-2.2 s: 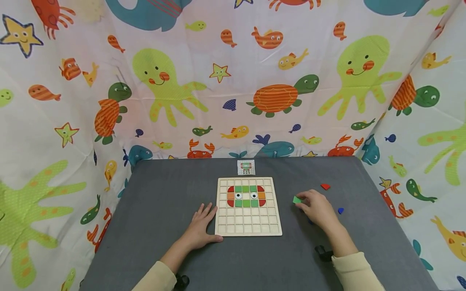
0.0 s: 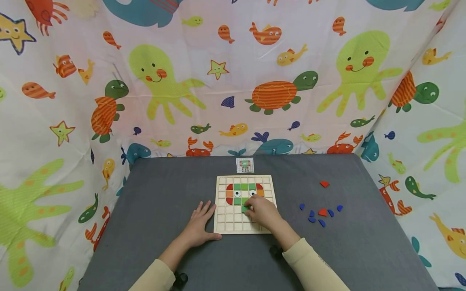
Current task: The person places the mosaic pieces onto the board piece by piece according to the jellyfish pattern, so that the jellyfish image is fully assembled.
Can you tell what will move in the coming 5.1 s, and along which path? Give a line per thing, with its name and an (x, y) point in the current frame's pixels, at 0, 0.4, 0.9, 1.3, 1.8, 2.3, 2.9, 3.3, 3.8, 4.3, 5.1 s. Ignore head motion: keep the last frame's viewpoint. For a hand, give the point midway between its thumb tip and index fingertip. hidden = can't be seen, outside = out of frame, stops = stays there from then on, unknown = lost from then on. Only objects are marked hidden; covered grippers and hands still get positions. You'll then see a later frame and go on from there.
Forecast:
red quarter-circle tile: (324, 184) (324, 184) (324, 184) (324, 184) (324, 184) (324, 184) (324, 184) (324, 183) (324, 183) (324, 183) (290, 190)
right hand: (246, 209) (247, 210) (246, 208) (251, 204) (269, 198) (293, 190) (318, 182) (322, 181) (322, 183) (322, 184) (289, 190)

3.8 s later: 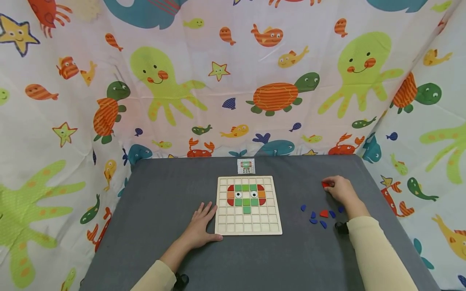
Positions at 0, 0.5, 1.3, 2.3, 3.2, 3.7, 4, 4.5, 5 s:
red quarter-circle tile: (325, 184) (325, 184) (291, 191) (259, 206) (255, 209) stops
right hand: (324, 184) (323, 185) (290, 192) (258, 207) (255, 209) (268, 202) (279, 200) (300, 201) (319, 208)

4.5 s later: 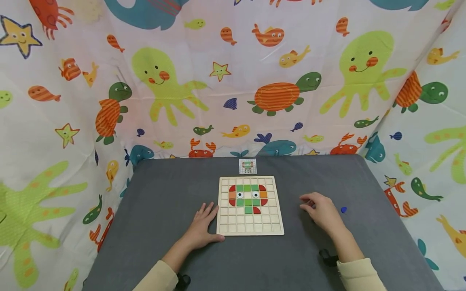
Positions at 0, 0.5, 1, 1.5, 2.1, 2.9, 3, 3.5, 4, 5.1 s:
red quarter-circle tile: (326, 214) (326, 214) (326, 214) (326, 213) (322, 209) (297, 202) (292, 202) (276, 203) (265, 202) (242, 209)
right hand: (301, 202) (321, 208) (328, 214) (326, 212) (322, 209) (298, 202) (293, 202) (276, 202) (266, 202) (243, 211)

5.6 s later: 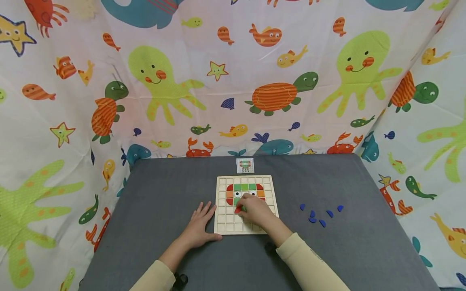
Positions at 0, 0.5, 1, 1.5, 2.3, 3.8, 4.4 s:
blue half-circle tile: (302, 207) (302, 207) (302, 207) (302, 207) (302, 207) (297, 203) (293, 203)
right hand: (239, 210) (241, 207) (256, 202) (277, 199) (300, 205) (298, 203) (293, 201)

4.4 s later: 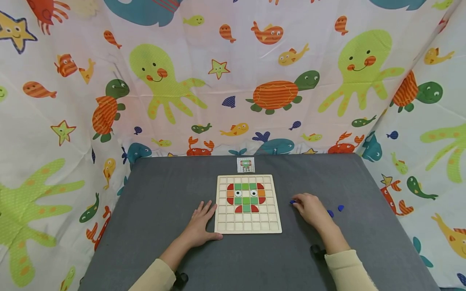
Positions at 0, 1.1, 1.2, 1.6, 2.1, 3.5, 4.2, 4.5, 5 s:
blue half-circle tile: (293, 202) (267, 209) (265, 210) (258, 214) stops
right hand: (294, 201) (269, 210) (266, 211) (258, 215) (257, 215) (276, 207) (308, 213) (312, 215) (314, 216)

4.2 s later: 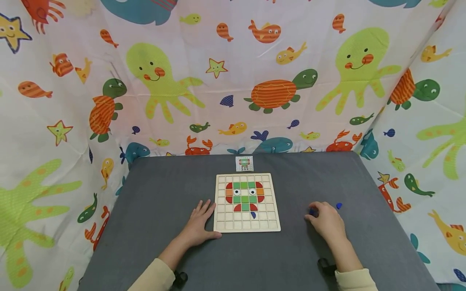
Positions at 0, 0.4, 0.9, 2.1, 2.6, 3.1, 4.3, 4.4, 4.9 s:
blue half-circle tile: (312, 216) (312, 216) (312, 214) (312, 212) (312, 212) (295, 209) (255, 223) stops
right hand: (307, 211) (311, 214) (312, 215) (316, 215) (314, 212) (296, 209) (257, 223) stops

